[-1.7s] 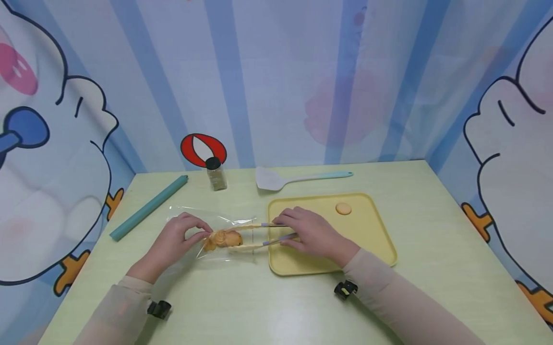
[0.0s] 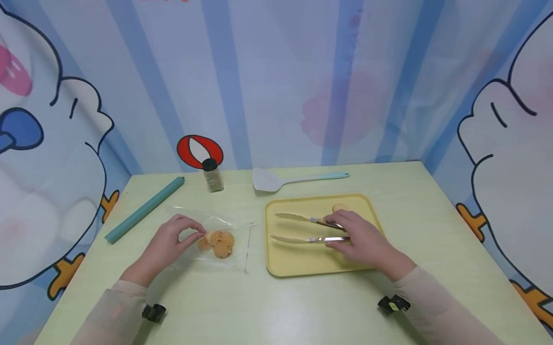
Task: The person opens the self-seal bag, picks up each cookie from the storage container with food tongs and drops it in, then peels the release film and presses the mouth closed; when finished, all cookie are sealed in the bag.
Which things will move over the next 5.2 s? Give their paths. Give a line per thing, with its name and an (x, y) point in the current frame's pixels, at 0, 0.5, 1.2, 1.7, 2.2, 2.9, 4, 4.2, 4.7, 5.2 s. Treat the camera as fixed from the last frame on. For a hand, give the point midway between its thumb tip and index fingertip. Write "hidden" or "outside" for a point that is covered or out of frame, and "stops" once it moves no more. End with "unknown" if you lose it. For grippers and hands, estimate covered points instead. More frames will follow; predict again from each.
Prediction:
yellow and steel food tongs: (316, 231) (353, 221) (374, 220) (373, 220) (366, 223) (318, 230) (260, 235) (258, 234) (254, 231) (250, 234)
round cookie: (340, 208) (340, 208) (340, 208) (340, 209) (331, 214) (283, 226) (227, 237) (224, 236) (221, 232) (215, 234)
right hand: (321, 228) (355, 221) (374, 221) (374, 220) (367, 223) (324, 227) (271, 231) (268, 230) (265, 227) (260, 229)

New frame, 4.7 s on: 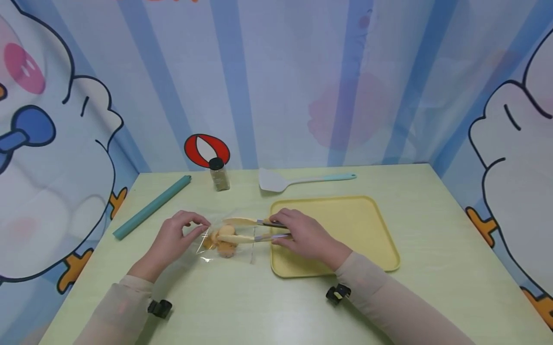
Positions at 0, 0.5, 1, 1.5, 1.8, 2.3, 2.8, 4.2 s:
yellow and steel food tongs: (260, 231) (256, 234) (278, 232) (326, 227) (360, 223) (405, 222) (427, 225) (436, 231)
right hand: (270, 227) (265, 229) (287, 230) (331, 226) (362, 222) (404, 222) (423, 227) (387, 215)

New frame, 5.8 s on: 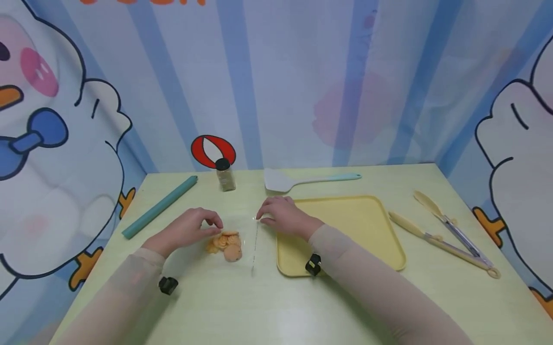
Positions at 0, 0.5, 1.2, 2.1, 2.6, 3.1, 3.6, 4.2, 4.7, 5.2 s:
thin release film strip: (256, 245) (256, 245) (255, 245) (255, 246) (255, 246) (255, 246) (254, 247) (257, 241) (257, 248) (262, 256)
left hand: (226, 226) (245, 219) stops
right hand: (260, 218) (256, 219) (259, 218) (257, 218) (259, 219) (258, 219) (258, 220) (270, 223) (274, 238) (282, 255)

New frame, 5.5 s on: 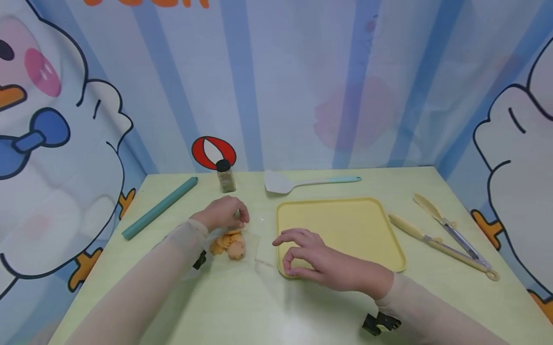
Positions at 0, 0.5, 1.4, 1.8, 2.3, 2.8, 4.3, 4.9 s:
clear self-seal bag with cookies: (226, 243) (226, 244) (226, 243) (226, 243) (226, 243) (226, 244) (213, 254) (212, 253)
thin release film strip: (269, 265) (262, 294) (311, 291) (317, 290) (306, 290) stops
left hand: (248, 221) (247, 221) (248, 221) (248, 221) (248, 221) (246, 213) (200, 219) (200, 219)
right hand: (286, 267) (283, 292) (338, 285) (344, 280) (336, 262) (323, 244) (249, 227) (245, 221)

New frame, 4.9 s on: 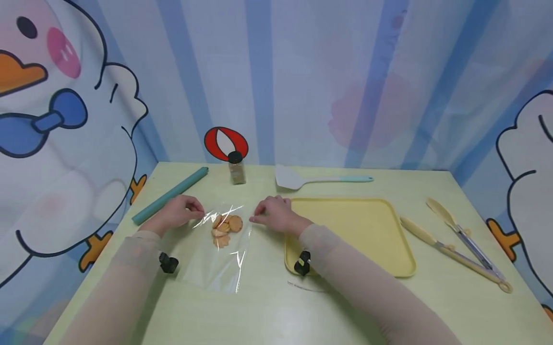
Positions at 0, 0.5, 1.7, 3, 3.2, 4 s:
clear self-seal bag with cookies: (219, 245) (219, 244) (243, 209) (244, 215) stops
left hand: (209, 211) (208, 209) (209, 183) (210, 185) (214, 189) (220, 191)
right hand: (254, 215) (256, 212) (280, 181) (278, 186) (274, 189) (267, 194)

